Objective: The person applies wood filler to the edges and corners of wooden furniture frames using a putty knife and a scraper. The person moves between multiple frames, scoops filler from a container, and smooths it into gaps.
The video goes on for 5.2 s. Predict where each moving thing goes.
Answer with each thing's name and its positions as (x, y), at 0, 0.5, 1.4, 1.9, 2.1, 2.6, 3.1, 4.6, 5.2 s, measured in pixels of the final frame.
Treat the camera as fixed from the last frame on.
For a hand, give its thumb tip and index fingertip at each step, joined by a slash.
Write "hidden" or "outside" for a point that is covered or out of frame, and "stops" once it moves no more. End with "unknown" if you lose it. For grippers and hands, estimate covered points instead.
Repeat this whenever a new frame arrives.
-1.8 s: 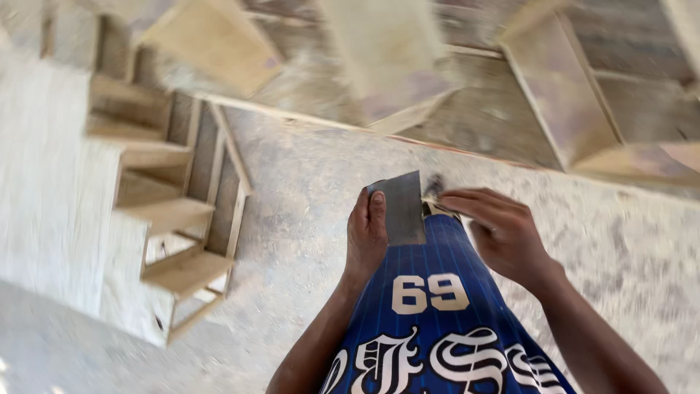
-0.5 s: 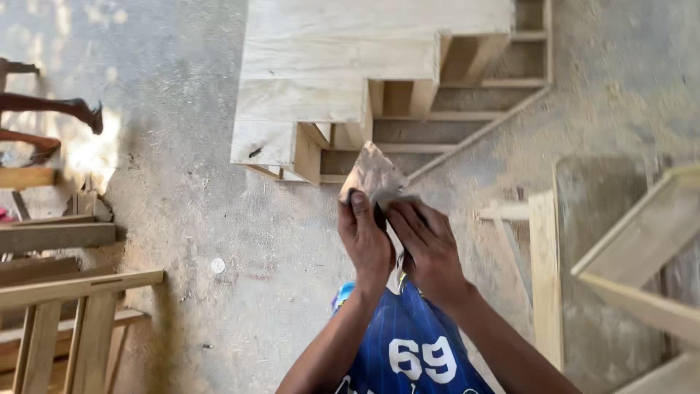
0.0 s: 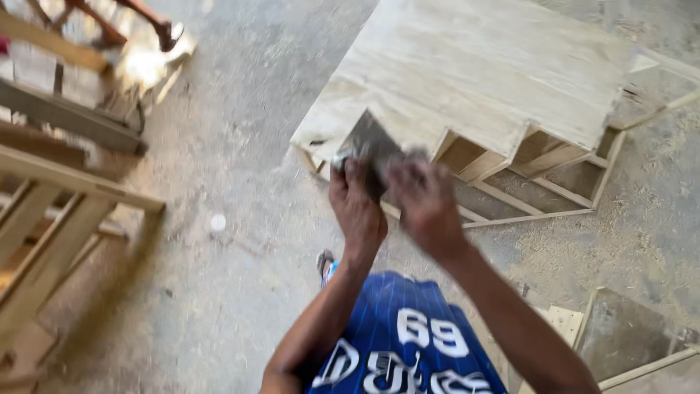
gray square metal scraper: (366, 148) (191, 118) (153, 48) (191, 43) (173, 26) (200, 62) (172, 36) (235, 175) (160, 168)
black putty scraper: (410, 163) (310, 104) (173, 22) outside outside outside outside (326, 98) (222, 92)
left hand: (352, 165)/(360, 156) (163, 124)/(177, 110) (122, 39)/(133, 51) (171, 42)/(178, 47) (183, 21)/(186, 8) (202, 61)/(206, 54) (178, 41)/(185, 22) (219, 175)/(232, 177) (150, 172)/(148, 176)
right hand: (400, 189)/(390, 163) (180, 48)/(156, 43) (186, 14)/(170, 8) outside outside outside outside (324, 93)/(328, 86) (215, 91)/(206, 102)

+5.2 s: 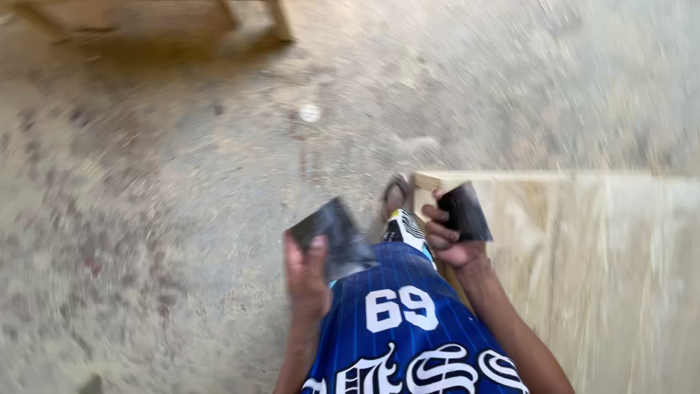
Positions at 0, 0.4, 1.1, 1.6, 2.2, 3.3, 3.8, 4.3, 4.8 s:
gray square metal scraper: (332, 240) outside outside outside outside outside outside outside outside
black putty scraper: (466, 212) outside outside outside outside outside outside outside outside
left hand: (320, 238)/(315, 222) outside outside outside outside outside outside outside outside
right hand: (463, 192)/(443, 199) outside outside outside outside outside outside outside outside

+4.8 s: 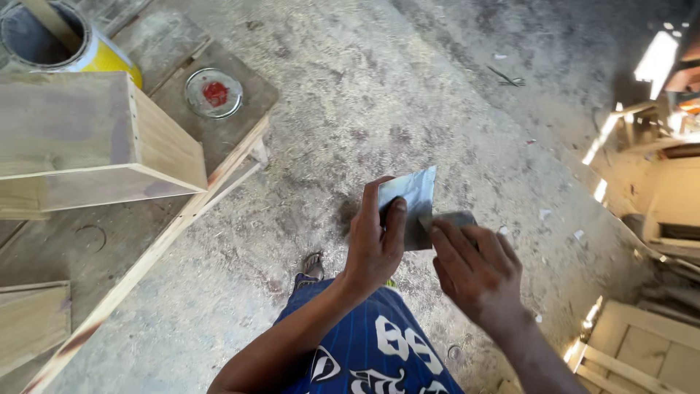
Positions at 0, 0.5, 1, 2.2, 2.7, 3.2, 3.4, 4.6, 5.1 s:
gray square metal scraper: (408, 208) (327, 94) (297, 95) (295, 333) outside outside outside outside outside
black putty scraper: (455, 228) (361, 118) (295, 40) (280, 162) outside outside outside outside outside
left hand: (398, 200)/(395, 183) (312, 90)/(322, 83) (304, 105)/(310, 105) (281, 337)/(283, 321) outside outside outside outside outside
right hand: (434, 247)/(430, 227) (366, 25)/(349, 7) (303, 56)/(288, 49) (276, 149)/(275, 151) outside outside outside outside outside

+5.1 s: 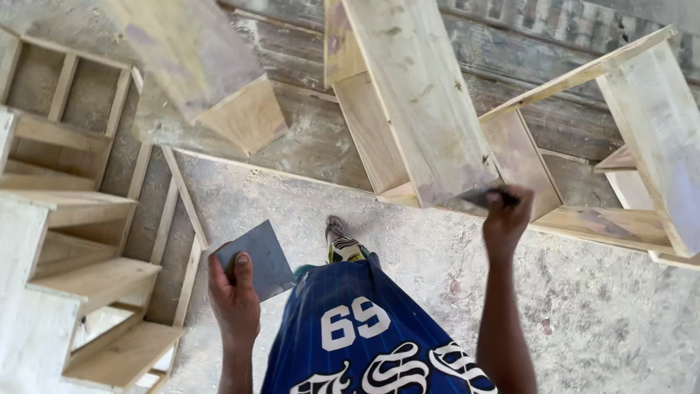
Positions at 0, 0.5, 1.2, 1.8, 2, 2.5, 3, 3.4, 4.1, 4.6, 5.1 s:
gray square metal scraper: (255, 263) (255, 194) (129, 162) (300, 267) (333, 304) outside outside outside outside outside outside
black putty scraper: (486, 198) (392, 246) (151, 228) (256, 305) (306, 344) outside outside outside outside outside outside
left hand: (242, 254)/(244, 258) (232, 184)/(246, 184) (93, 159)/(120, 158) (279, 251)/(281, 254) (329, 290)/(341, 282) outside outside outside outside outside outside
right hand: (489, 193)/(499, 194) (392, 243)/(396, 234) (182, 249)/(186, 219) (320, 291)/(328, 271) outside outside outside outside outside outside outside

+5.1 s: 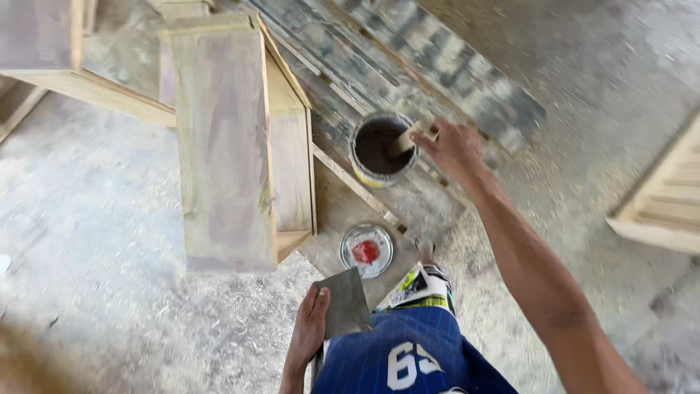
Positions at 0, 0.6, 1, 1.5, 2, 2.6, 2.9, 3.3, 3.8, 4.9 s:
gray square metal scraper: (343, 303) (379, 248) (349, 226) (341, 182) (366, 179) (381, 176) (378, 193) (389, 191) (356, 253) (293, 361)
black putty scraper: (317, 362) (392, 312) (363, 281) (344, 235) (358, 242) (379, 234) (377, 244) (393, 242) (355, 302) (428, 262)
wooden stirring stick: (409, 139) (386, 144) (424, 112) (523, 60) (514, 94) (481, 171) (480, 182) (484, 165) (360, 183) (360, 183)
left hand: (325, 285)/(317, 277) (356, 249)/(352, 241) (325, 228)/(334, 221) (323, 181)/(323, 178) (338, 177)/(345, 168) (352, 173)/(367, 182) (349, 191)/(363, 193) (359, 191)/(372, 186) (328, 256)/(332, 244) (273, 382)/(275, 368)
right hand: (416, 142)/(433, 140) (388, 132)/(400, 141) (464, 74)/(462, 80) outside/(652, 31) (611, 34)/(610, 59) (564, 201)/(538, 178) (579, 207)/(527, 188) (604, 193)/(530, 175) (377, 203)/(355, 182) (438, 266)/(425, 250)

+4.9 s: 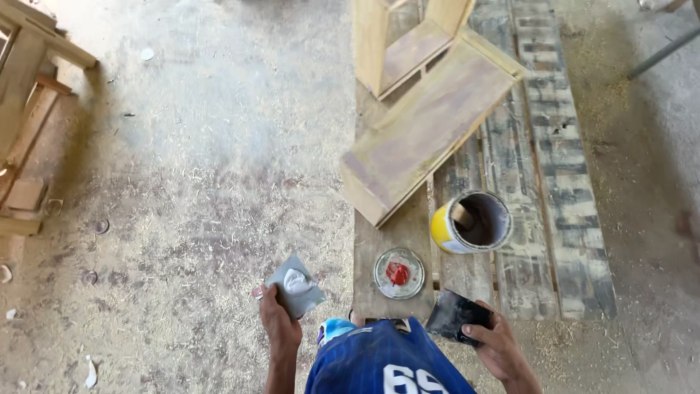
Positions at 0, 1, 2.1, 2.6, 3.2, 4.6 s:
gray square metal scraper: (294, 288) (325, 324) (276, 320) (280, 334) (318, 329) (350, 343)
black putty scraper: (458, 318) (484, 318) (442, 336) (446, 332) (466, 333) (485, 333)
left hand: (271, 286)/(277, 279) (298, 319)/(313, 306) (250, 315)/(266, 304) (254, 328)/(269, 315) (293, 321)/(306, 312) (320, 336)/(334, 326)
right hand: (465, 327)/(462, 309) (492, 317)/(486, 303) (448, 334)/(448, 317) (450, 331)/(447, 314) (470, 333)/(469, 319) (490, 340)/(487, 320)

